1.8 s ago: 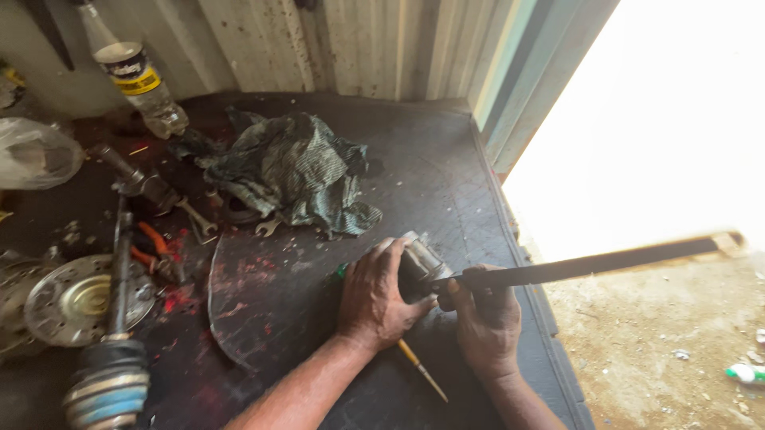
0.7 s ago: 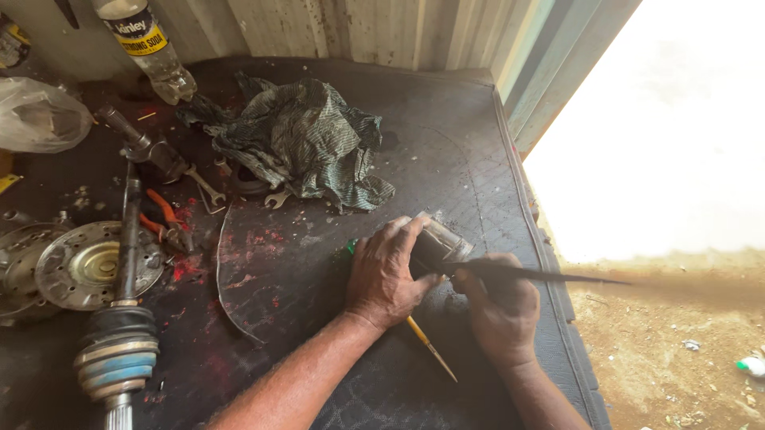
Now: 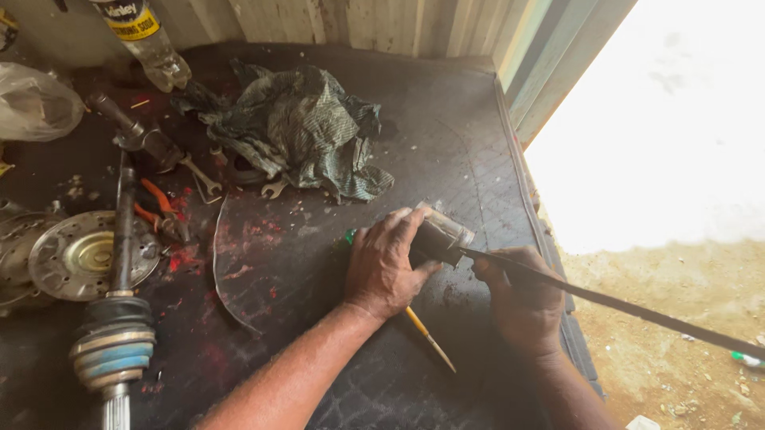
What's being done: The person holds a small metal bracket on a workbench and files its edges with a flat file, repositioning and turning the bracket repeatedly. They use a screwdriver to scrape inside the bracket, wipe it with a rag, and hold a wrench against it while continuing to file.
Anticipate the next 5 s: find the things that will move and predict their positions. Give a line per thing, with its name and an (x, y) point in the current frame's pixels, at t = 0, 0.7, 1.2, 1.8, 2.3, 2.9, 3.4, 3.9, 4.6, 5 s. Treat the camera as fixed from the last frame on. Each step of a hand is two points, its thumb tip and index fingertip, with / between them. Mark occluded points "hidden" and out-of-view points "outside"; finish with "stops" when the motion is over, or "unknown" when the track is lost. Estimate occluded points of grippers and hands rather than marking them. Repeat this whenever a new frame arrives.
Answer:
small cylindrical metal bracket: (439, 236) (438, 236) (443, 238) (451, 242) (502, 241) (517, 226) (511, 221) (495, 228) (492, 225) (489, 223)
long flat metal file blade: (610, 302) (613, 292) (648, 289) (645, 311) (648, 327) (634, 283) (580, 278) (624, 290) (655, 318) (664, 321)
left hand: (437, 266)/(422, 207) (438, 265)/(424, 206) (443, 270)/(427, 205) (484, 271)/(411, 197) (503, 281)/(474, 194) (512, 207)/(498, 197) (504, 201)/(490, 190) (488, 208)/(477, 198) (485, 207)/(473, 196) (482, 204)/(470, 194)
right hand: (483, 264)/(490, 262) (480, 262)/(487, 260) (504, 256)/(511, 254) (510, 259)/(504, 244) (577, 264)/(569, 212) (615, 216)/(607, 173) (598, 211)/(585, 172) (602, 233)/(593, 191) (567, 295)/(521, 263) (549, 276)/(519, 256)

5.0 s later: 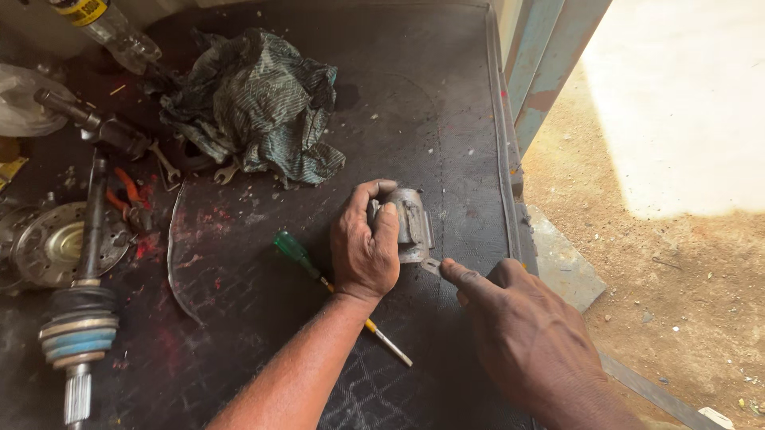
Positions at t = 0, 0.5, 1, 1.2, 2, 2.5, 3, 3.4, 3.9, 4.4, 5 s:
long flat metal file blade: (616, 370) (597, 364) (610, 381) (622, 374) (435, 247) (435, 253) (433, 242) (434, 226) (424, 209) (404, 192) (404, 193)
right hand: (472, 295)/(447, 264) (452, 298)/(430, 266) (471, 303)/(458, 277) (470, 284)/(458, 253) (453, 271)/(438, 240) (461, 279)/(454, 255) (448, 252)/(437, 227) (443, 241)/(434, 218) (445, 237)/(434, 218) (438, 221)/(423, 204) (438, 225)/(420, 197)

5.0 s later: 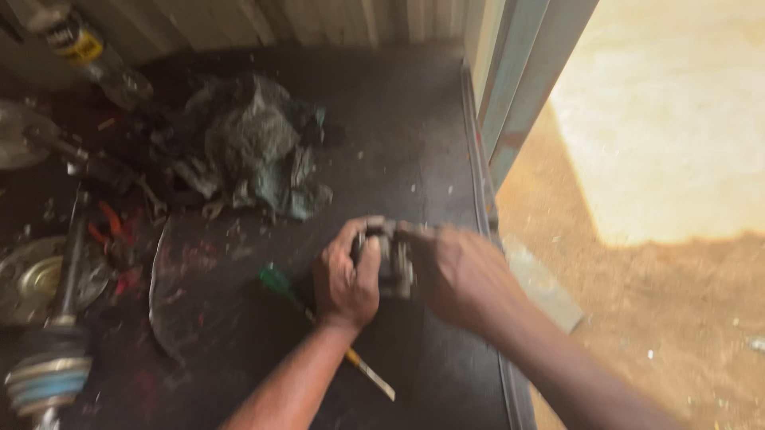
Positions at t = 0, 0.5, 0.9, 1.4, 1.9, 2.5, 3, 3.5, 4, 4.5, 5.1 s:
small cylindrical metal bracket: (392, 263) (385, 267) (370, 278) (374, 262) (382, 260) (372, 255) (374, 270) (195, 348) (180, 387) (170, 378) (182, 373)
long flat metal file blade: (392, 227) (414, 282) (426, 293) (400, 271) (394, 256) (557, 329) (430, 346) (473, 403) outside outside outside
green-handled screwdriver with yellow shaft: (311, 317) (311, 317) (311, 317) (311, 317) (311, 317) (311, 317) (311, 317) (311, 317) (311, 317) (260, 333) (409, 251)
left hand: (372, 237)/(378, 222) (369, 240)/(379, 225) (410, 298)/(333, 222) (399, 283)/(368, 245) (400, 280)/(369, 254) (401, 264)/(372, 242) (391, 297)/(362, 246) (224, 377)/(176, 311) (200, 398)/(150, 358) (188, 397)/(148, 349) (202, 395)/(172, 339)
right hand: (424, 257)/(407, 231) (437, 299)/(441, 285) (448, 321)/(441, 283) (431, 287)/(421, 264) (424, 270)/(410, 246) (418, 247)/(391, 234) (439, 346)/(437, 306) (500, 412)/(489, 375) outside/(310, 425) (271, 392)/(286, 359) (405, 286)/(407, 290)

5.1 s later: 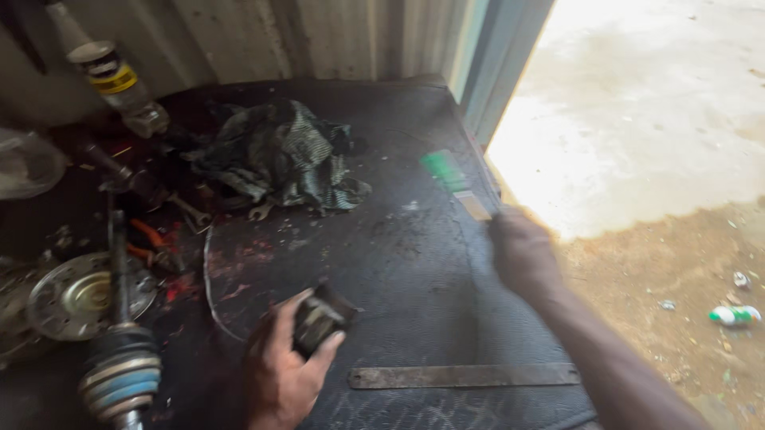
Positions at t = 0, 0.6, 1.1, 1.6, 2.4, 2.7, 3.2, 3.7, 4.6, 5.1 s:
small cylindrical metal bracket: (319, 320) (394, 271) (442, 267) (446, 244) (449, 255) stops
long flat metal file blade: (466, 376) (496, 361) (586, 295) (525, 210) (549, 252) (532, 246) (520, 253) (506, 260) (502, 240) (517, 254)
green-handled screwdriver with yellow shaft: (473, 205) (422, 221) stops
left hand: (339, 338)/(307, 291) (426, 288)/(401, 228) (484, 277)/(460, 229) (485, 247)/(454, 198) (488, 264)/(451, 223) (496, 263)/(459, 217) (492, 263)/(460, 208) (493, 261)/(458, 208) (495, 263)/(458, 213) (494, 264)/(461, 222)
right hand: (493, 217)/(489, 224) (480, 380)/(477, 359) (589, 315)/(592, 311) (517, 230)/(506, 187) (545, 267)/(537, 215) (535, 253)/(522, 207) (529, 261)/(517, 217) (537, 278)/(514, 236) (539, 251)/(515, 214) (548, 252)/(526, 232)

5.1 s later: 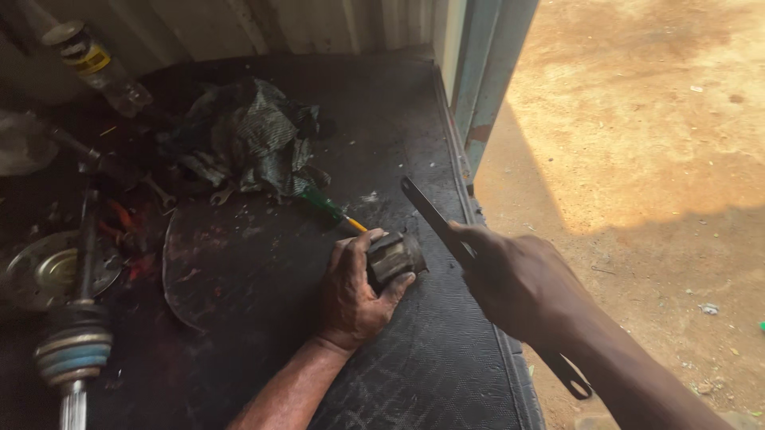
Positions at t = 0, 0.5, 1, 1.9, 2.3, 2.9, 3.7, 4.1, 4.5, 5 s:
small cylindrical metal bracket: (393, 259) (394, 258) (388, 259) (389, 256) (389, 256) (389, 256) (372, 257) (380, 248) (367, 249) (369, 249)
long flat metal file blade: (469, 260) (484, 315) (514, 307) (436, 314) (344, 349) (350, 343) stops
green striped rag: (247, 137) (247, 137) (247, 137) (247, 137) (247, 137) (359, 94) (422, 229) (453, 205) (451, 183) (364, 172)
left hand: (413, 277)/(378, 229) (412, 280)/(370, 228) (400, 289)/(359, 229) (357, 291)/(345, 227) (269, 188)/(243, 146) (351, 156)/(349, 135) (403, 272)/(375, 224) (401, 270)/(373, 225) (382, 267)/(343, 204) (303, 186)/(333, 166)
right hand: (469, 270)/(457, 243) (479, 320)/(467, 278) (500, 303)/(503, 271) (467, 316)/(463, 307) (368, 349)/(367, 323) (430, 143)/(387, 122) (431, 277)/(424, 258) (436, 252)/(451, 227) (443, 228)/(450, 203) (315, 267)/(368, 198)

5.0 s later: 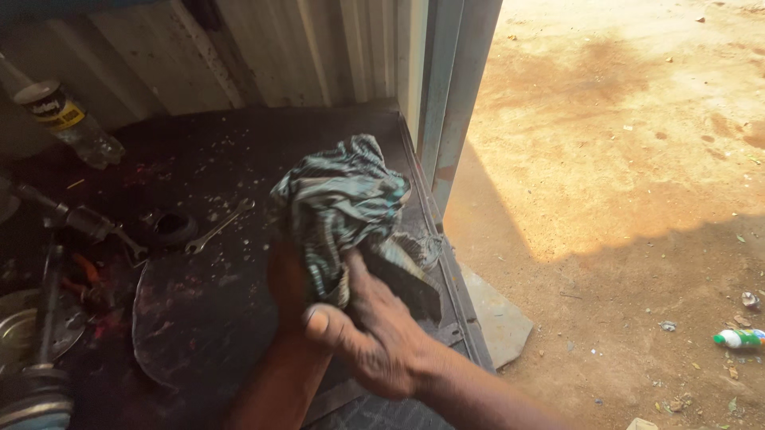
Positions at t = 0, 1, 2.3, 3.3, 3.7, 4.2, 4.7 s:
green striped rag: (344, 215) (117, 305) (180, 279) (273, 256) (282, 245) (282, 209) (297, 194)
left hand: (288, 232)/(316, 211) outside/(55, 268) (311, 297)/(257, 239) (154, 303)/(130, 304) (182, 296)/(165, 271) (245, 227)/(231, 175) (294, 199)/(268, 162)
right hand: (307, 308)/(351, 239) (354, 310)/(348, 295) (334, 206)/(332, 189) (407, 167)/(394, 158) (387, 215)/(393, 204) (364, 171)/(357, 186) (326, 189)/(284, 193)

